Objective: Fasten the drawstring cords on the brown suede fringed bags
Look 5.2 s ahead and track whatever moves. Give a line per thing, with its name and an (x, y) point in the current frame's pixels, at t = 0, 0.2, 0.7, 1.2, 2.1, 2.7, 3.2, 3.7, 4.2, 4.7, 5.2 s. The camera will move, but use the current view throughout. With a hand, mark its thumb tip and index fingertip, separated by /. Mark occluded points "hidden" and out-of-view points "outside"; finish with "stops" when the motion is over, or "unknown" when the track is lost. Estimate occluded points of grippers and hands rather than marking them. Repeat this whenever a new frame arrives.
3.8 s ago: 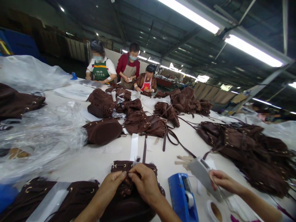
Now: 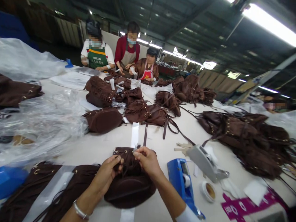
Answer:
left hand: (123, 157)/(122, 161) (129, 161)/(129, 161) (132, 164)/(127, 170) (135, 165)/(134, 166) (133, 160)/(131, 165) (132, 157)/(128, 160) (134, 163)/(130, 166) (135, 160)/(133, 160) stops
right hand: (136, 154)/(137, 155) (136, 152)/(136, 155) (144, 150)/(144, 150) (142, 170)/(138, 163) (140, 161)/(141, 162) (138, 160)/(137, 162) (138, 159)/(138, 161) (135, 161)/(134, 159) (141, 157)/(138, 157) (137, 155)/(135, 158) (140, 156)/(134, 155)

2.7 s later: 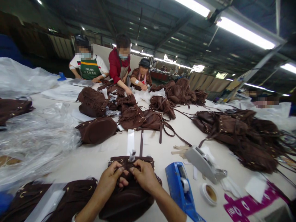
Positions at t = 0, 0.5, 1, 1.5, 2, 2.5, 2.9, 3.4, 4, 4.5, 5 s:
brown suede fringed drawstring bag: (129, 192) (131, 193) (129, 192) (129, 192) (130, 190) (130, 190) (130, 189) (131, 191) (134, 190) (138, 188) (139, 188)
left hand: (126, 166)/(123, 170) (127, 172)/(124, 176) (129, 169)/(127, 169) (128, 167)/(126, 170) (130, 168)/(128, 168) (129, 167)/(127, 170) (127, 167)/(126, 169) (131, 169)/(128, 171) (143, 173)/(142, 167) (147, 167)/(146, 172) (154, 177)/(150, 184)
right hand: (133, 168)/(132, 170) (133, 168)/(133, 169) (129, 170)/(128, 167) (135, 165)/(133, 166) (131, 163)/(130, 167) (134, 164)/(129, 163) (137, 162)/(134, 165) (137, 159)/(136, 162) (162, 183)/(157, 179) (156, 172)/(157, 159) (155, 166)/(152, 164)

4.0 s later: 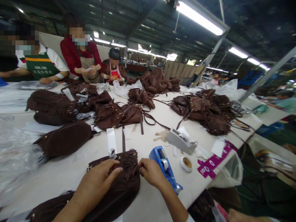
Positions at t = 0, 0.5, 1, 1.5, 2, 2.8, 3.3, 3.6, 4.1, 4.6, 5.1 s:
brown suede fringed drawstring bag: (114, 186) (117, 183) (118, 183) (119, 181) stops
left hand: (119, 167)/(119, 162) (125, 161)/(125, 166) (130, 167)/(128, 175) (125, 162)/(125, 162) (124, 162)/(124, 171) (124, 163)/(123, 169) (123, 161)/(122, 168) (130, 164)/(126, 155) (124, 161)/(122, 162) (126, 162)/(123, 162) (127, 158)/(122, 165)
right hand: (143, 169)/(139, 168) (135, 162)/(135, 150) (135, 157)/(131, 156) (132, 160)/(128, 153) (130, 158)/(130, 159) (130, 157)/(128, 159) (131, 158)/(129, 158) (127, 166)/(126, 154) (132, 160)/(128, 154) (128, 156)/(124, 155) (128, 158)/(126, 158)

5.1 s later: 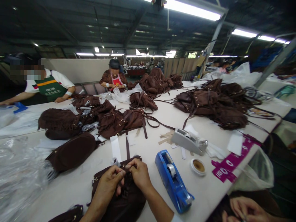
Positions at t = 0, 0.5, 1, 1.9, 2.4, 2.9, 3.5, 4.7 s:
brown suede fringed drawstring bag: (120, 192) (119, 193) (120, 192) hidden hidden (117, 186) (117, 197) (118, 192)
left hand: (126, 169)/(122, 177) (127, 170)/(124, 178) (127, 176)/(124, 177) unknown
right hand: (130, 167)/(127, 168) (128, 162)/(128, 164) (132, 158)/(130, 162) unknown

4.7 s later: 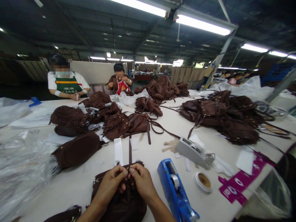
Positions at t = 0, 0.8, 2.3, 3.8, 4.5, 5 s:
brown suede fringed drawstring bag: (120, 197) (121, 205) (124, 200) stops
left hand: (128, 170)/(126, 177) (135, 180)/(137, 175) (131, 174)/(133, 179) (128, 169)/(130, 167) (134, 175)/(135, 174) (135, 175)/(132, 179)
right hand: (131, 169)/(128, 172) (137, 162)/(134, 158) (135, 171)/(134, 172) (136, 171)/(134, 173) (142, 169)/(140, 162) (140, 168)/(139, 169)

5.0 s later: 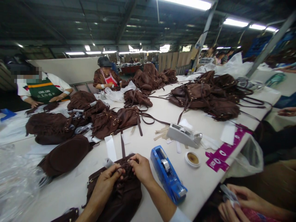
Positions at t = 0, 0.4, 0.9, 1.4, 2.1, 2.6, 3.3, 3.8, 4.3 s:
left hand: (124, 168)/(123, 172) (122, 167)/(122, 168) (119, 167)/(120, 171) (123, 168)/(121, 169) (124, 168)/(120, 167) (125, 166)/(123, 169) (125, 168)/(120, 171) (127, 169)/(126, 167) (126, 169)/(125, 168)
right hand: (131, 161)/(130, 162) (126, 162)/(124, 162) (128, 159)/(128, 163) (124, 163)/(122, 167) (126, 161)/(123, 161) (133, 155)/(133, 151) (134, 157)/(132, 150) (129, 164)/(124, 156) (127, 164)/(121, 159)

